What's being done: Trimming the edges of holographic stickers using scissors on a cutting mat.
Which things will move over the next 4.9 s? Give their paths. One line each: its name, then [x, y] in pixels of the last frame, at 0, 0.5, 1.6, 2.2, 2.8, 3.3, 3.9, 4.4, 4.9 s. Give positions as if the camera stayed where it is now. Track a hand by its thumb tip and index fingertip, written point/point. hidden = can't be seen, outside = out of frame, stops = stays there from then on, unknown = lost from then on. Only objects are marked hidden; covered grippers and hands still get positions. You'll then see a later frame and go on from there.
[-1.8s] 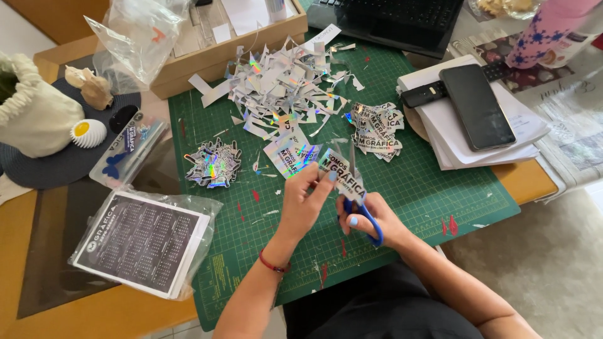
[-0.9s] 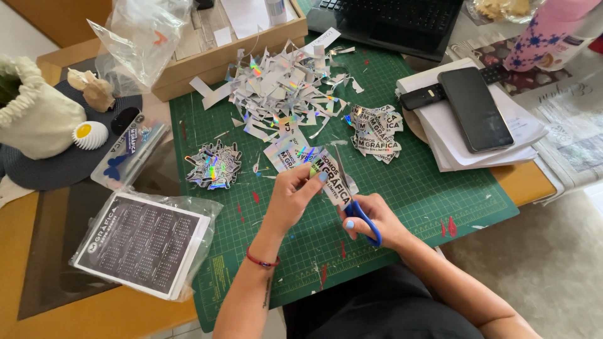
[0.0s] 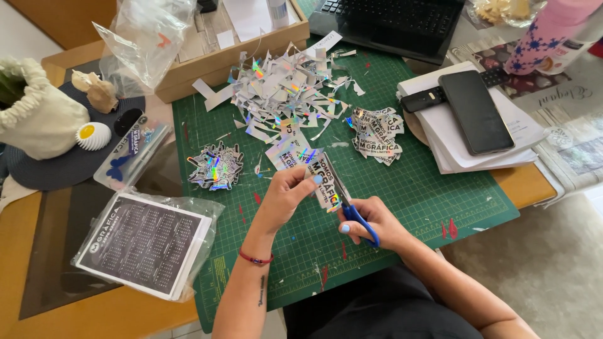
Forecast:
blue-handled scissors: [347, 202] [347, 202] [348, 200] [348, 196] [347, 195] [353, 192] [355, 189] [347, 197] [346, 199]
holographic lettered sticker: [324, 183] [328, 186] [320, 183] [320, 177] [321, 187] [328, 182] [331, 171] [310, 173] [314, 175]
left hand: [317, 182]/[312, 194] [323, 187]/[315, 199] [312, 181]/[311, 189] [324, 168]/[330, 174] [321, 183]/[322, 194] [332, 188]/[336, 184] [343, 185]/[333, 161] [324, 175]/[320, 155] [331, 170]/[331, 188]
right hand: [336, 227]/[343, 230] [337, 226]/[344, 229] [336, 222]/[344, 226] [335, 214]/[343, 220] [335, 218]/[337, 220] [337, 212]/[339, 216] [338, 208]/[343, 214] [332, 217]/[338, 221] [332, 221]/[334, 222]

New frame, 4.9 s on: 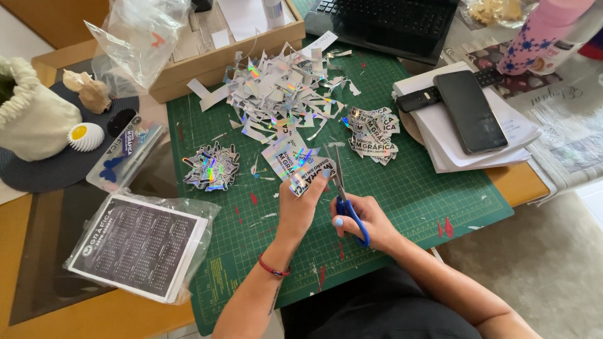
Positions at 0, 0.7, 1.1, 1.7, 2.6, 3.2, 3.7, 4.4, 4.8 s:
blue-handled scissors: [343, 199] [342, 199] [341, 200] [344, 200] [344, 198] [352, 195] [356, 191] [358, 190] [387, 177]
holographic lettered sticker: [311, 175] [307, 174] [304, 174] [309, 177] [310, 178] [308, 181] [209, 168] [213, 164] [218, 164]
left hand: [328, 170]/[328, 188] [325, 174]/[322, 191] [320, 177]/[317, 193] [324, 177]/[322, 192] [329, 180]/[324, 193] [329, 181]/[323, 194] [216, 176]/[211, 158] [210, 171]/[204, 160] [215, 152]/[210, 148]
right hand: [329, 220]/[330, 222] [330, 223]/[333, 224] [330, 225]/[334, 226] [332, 225]/[334, 225] [333, 223]/[337, 225] [339, 218]/[343, 222] [343, 209]/[342, 214] [346, 207]/[345, 213] [378, 191]/[364, 196]

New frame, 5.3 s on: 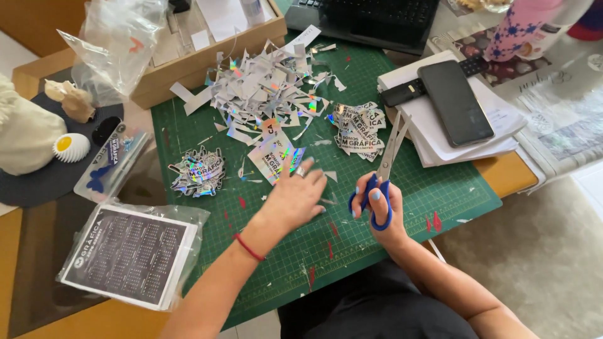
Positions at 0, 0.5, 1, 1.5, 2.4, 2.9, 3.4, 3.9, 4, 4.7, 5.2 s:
blue-handled scissors: [382, 176] [381, 178] [379, 177] [379, 176] [360, 177] [324, 207] [328, 202] [330, 200] [330, 201] [325, 207] [324, 206]
holographic lettered sticker: [271, 159] [271, 159] [271, 159] [271, 161] [270, 166] [280, 167] [285, 162] [285, 162] [284, 161] [295, 170] [296, 169]
thin sticker border offcut: [323, 186] [339, 205] [317, 211] [291, 155] hidden hidden hidden hidden hidden hidden hidden
left hand: [323, 211]/[324, 181] [333, 204]/[339, 196] [312, 223]/[307, 192] [281, 167]/[299, 157] [260, 164]/[254, 156] [268, 157]/[268, 153] [273, 157]/[277, 180] [282, 165]/[284, 172] [282, 165]/[282, 172] [284, 167]/[288, 188] [284, 167]/[286, 189]
right hand: [375, 189]/[358, 194] [372, 189]/[356, 194] [371, 189]/[356, 193] [370, 189]/[354, 194] [348, 192]/[339, 197] [314, 235]/[321, 231] [315, 225]/[322, 227] [319, 221]/[324, 224] [318, 222]/[324, 226] [314, 232]/[317, 229] [315, 235]/[319, 233]

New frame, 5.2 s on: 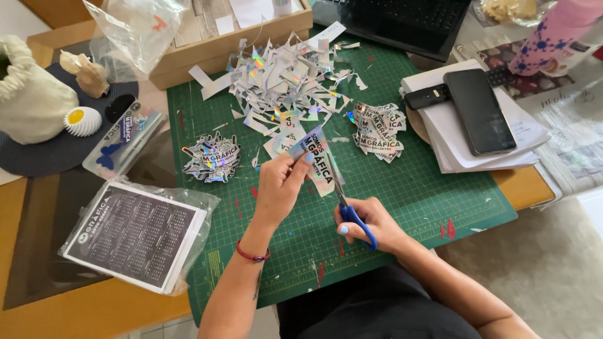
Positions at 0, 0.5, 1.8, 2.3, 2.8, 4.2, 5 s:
blue-handled scissors: [344, 202] [343, 205] [347, 203] [349, 204] [357, 198] [357, 201] [353, 202]
holographic lettered sticker: [318, 162] [316, 165] [329, 174] [332, 176] [348, 175] [338, 177] [335, 183]
left hand: [306, 159]/[305, 182] [306, 157]/[301, 182] [320, 167]/[313, 188] [322, 169]/[315, 191] [337, 176]/[333, 194] [329, 174]/[325, 191] [328, 171]/[318, 196]
right hand: [333, 231]/[336, 229] [332, 230]/[339, 232] [337, 231]/[340, 231] [336, 229]/[338, 229] [348, 224]/[337, 220] [340, 226]/[347, 230] [340, 229]/[342, 229]

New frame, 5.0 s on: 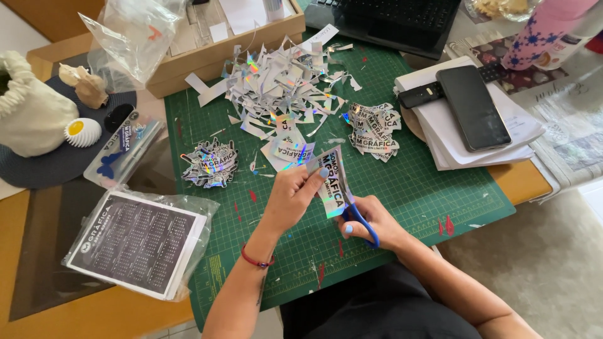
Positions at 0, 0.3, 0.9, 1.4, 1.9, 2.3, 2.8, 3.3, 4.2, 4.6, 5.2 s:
holographic lettered sticker: [331, 183] [330, 183] [346, 178] [339, 180] [330, 180] [330, 185] [329, 185] [331, 188] [327, 194] [310, 182] [320, 191]
left hand: [323, 172]/[314, 197] [322, 172]/[314, 197] [334, 179]/[331, 197] [330, 178]/[323, 201] [319, 167]/[314, 195] [322, 169]/[312, 195] [320, 171]/[311, 199] [324, 176]/[315, 201] [325, 180]/[312, 204] [313, 167]/[310, 183] [323, 176]/[325, 187]

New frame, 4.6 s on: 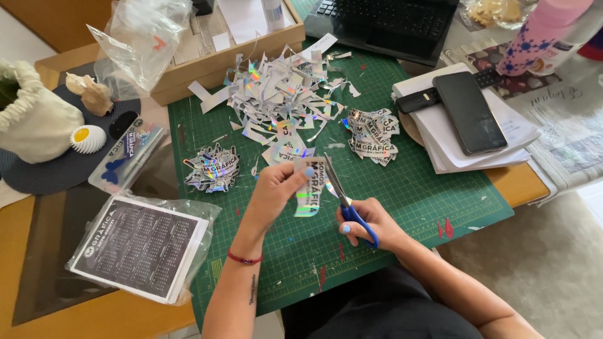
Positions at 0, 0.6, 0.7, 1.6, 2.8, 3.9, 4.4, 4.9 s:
holographic lettered sticker: [310, 186] [320, 195] [331, 185] [317, 173] [320, 175] [317, 176] [315, 173] [315, 166]
left hand: [313, 172]/[310, 187] [323, 180]/[325, 192] [326, 191]/[326, 194] [328, 169]/[331, 188] [331, 176]/[332, 192] [329, 176]/[333, 190] [328, 177]/[325, 196] [317, 170]/[317, 193]
right hand: [336, 228]/[342, 232] [336, 222]/[341, 225] [339, 216]/[344, 221] [333, 220]/[337, 220] [341, 223]/[333, 221] [336, 223]/[339, 227] stops

